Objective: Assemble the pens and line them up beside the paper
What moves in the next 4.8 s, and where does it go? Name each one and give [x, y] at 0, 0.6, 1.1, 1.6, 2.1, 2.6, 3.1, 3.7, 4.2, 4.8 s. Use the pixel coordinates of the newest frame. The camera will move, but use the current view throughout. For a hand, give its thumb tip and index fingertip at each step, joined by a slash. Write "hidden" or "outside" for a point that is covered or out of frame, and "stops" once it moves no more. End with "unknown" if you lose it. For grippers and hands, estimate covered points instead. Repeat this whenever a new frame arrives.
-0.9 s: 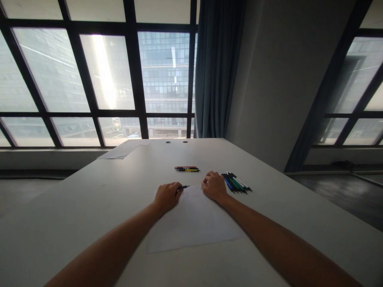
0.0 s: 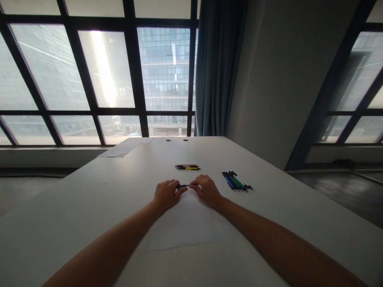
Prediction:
black pen: [181, 187] [175, 183] [174, 184] [173, 181] [180, 185] [179, 191] [178, 183] [175, 179] [175, 180] [175, 175]
thin pen refill: hidden [196, 176] [194, 179] [199, 179] [198, 185] [196, 186] [196, 183] [196, 178] [196, 177] hidden
left hand: [186, 187]/[178, 190] [182, 182]/[173, 188] [182, 182]/[174, 188] [176, 180]/[173, 184] [177, 189]/[182, 186] [174, 188]/[181, 182] [178, 184]/[181, 184] [174, 180]/[177, 179] [175, 180]/[176, 179] [173, 177]/[177, 174]
right hand: [191, 184]/[191, 186] [202, 175]/[202, 176] [198, 176]/[199, 181] [202, 178]/[203, 181] [202, 178]/[202, 180] [198, 180]/[200, 182] [199, 182]/[198, 183] [201, 178]/[198, 179] [200, 178]/[198, 179] [196, 174]/[193, 168]

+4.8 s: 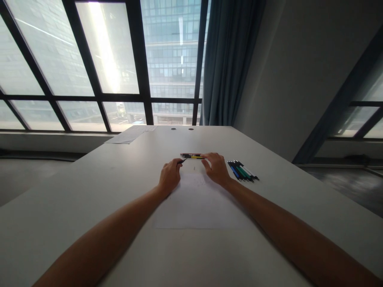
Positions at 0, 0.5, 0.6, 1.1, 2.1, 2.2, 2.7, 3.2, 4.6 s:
black pen: [181, 163] [183, 168] [183, 169] [183, 170] [185, 170] [185, 170] [185, 170] [186, 171] [189, 173]
left hand: [179, 165]/[183, 162] [183, 170]/[185, 167] [184, 171]/[185, 168] [184, 171]/[186, 169] [185, 172]/[187, 170] [185, 172]/[187, 170] [185, 172]/[187, 170] [186, 173]/[188, 172] [188, 174]/[190, 173]
right hand: [202, 162]/[198, 157] [195, 168]/[193, 170] [196, 167]/[194, 169] [195, 167]/[193, 169] [212, 164]/[209, 161] [211, 166]/[209, 166] [195, 169]/[194, 168] [193, 170]/[191, 170] [193, 172]/[193, 174]

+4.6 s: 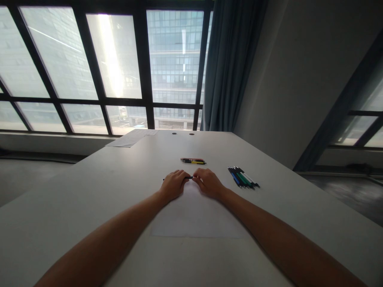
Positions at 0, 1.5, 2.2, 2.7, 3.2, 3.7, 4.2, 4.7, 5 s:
black pen: [189, 178] [196, 173] [196, 172] [197, 172] [220, 166] [221, 169] [220, 169] [199, 174] [197, 177]
left hand: [188, 179]/[191, 178] [195, 190]/[198, 183] [196, 189]/[201, 181] [195, 189]/[198, 180] [189, 186]/[191, 187] [188, 186]/[190, 187] [188, 186]/[190, 187] [194, 189]/[196, 175] [196, 191]/[198, 177]
right hand: [193, 178]/[193, 179] [196, 176]/[192, 171] [198, 177]/[192, 173] [196, 175]/[194, 173] [205, 165]/[206, 169] [208, 177]/[211, 179] [208, 177]/[211, 179] [203, 171]/[201, 161] [201, 172]/[198, 161]

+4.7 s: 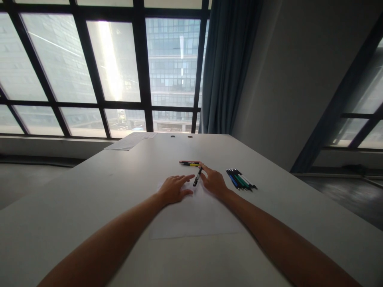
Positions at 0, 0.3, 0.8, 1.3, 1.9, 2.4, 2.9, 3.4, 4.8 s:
black pen: [197, 177] [195, 180] [194, 181] [246, 162] [242, 171] hidden hidden hidden hidden
yellow and black pen: [192, 165] [192, 165] [192, 165] [192, 165] [192, 165] [192, 164] [193, 164] [180, 170] [189, 176]
left hand: [192, 192]/[194, 177] [194, 194]/[196, 179] [192, 193]/[196, 182] [187, 190]/[190, 190] [189, 186]/[192, 190] unknown
right hand: [201, 173]/[199, 164] [199, 175]/[196, 164] [199, 171]/[195, 166] [242, 164]/[243, 162] [237, 166]/[237, 166] [201, 167]/[200, 165] [200, 169]/[200, 170] [190, 179]/[191, 177] [200, 179]/[197, 176]

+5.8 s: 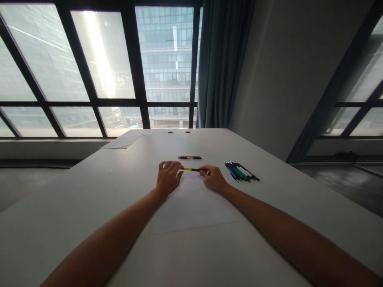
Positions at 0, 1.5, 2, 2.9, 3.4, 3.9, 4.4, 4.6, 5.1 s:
left hand: [182, 171]/[184, 169] [190, 177]/[188, 176] [187, 176]/[186, 175] stops
right hand: [201, 172]/[198, 171] [196, 171]/[196, 179] [196, 171]/[195, 175] [195, 175]/[194, 173] [197, 174]/[195, 174] [204, 169]/[202, 168] [208, 169]/[202, 169] [207, 169]/[202, 169] [202, 172]/[198, 167]

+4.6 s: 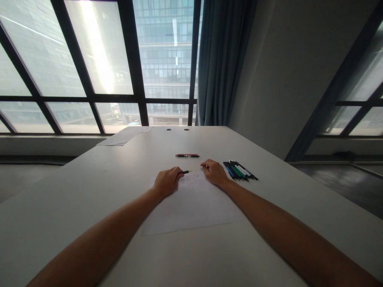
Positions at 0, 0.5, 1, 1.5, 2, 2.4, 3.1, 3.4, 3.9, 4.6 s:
yellow and black pen: [182, 172] [182, 173] [178, 169] [169, 173] [166, 172] [170, 173] [168, 172] [169, 173] [169, 173] [165, 173]
right hand: [204, 167]/[200, 167] [199, 170]/[195, 165] [198, 167]/[197, 167] [192, 173]/[191, 174] [195, 170]/[193, 170] [190, 174]/[190, 174] [197, 170]/[196, 171] [198, 171]/[199, 172] [191, 174]/[188, 172] [199, 165]/[199, 169]

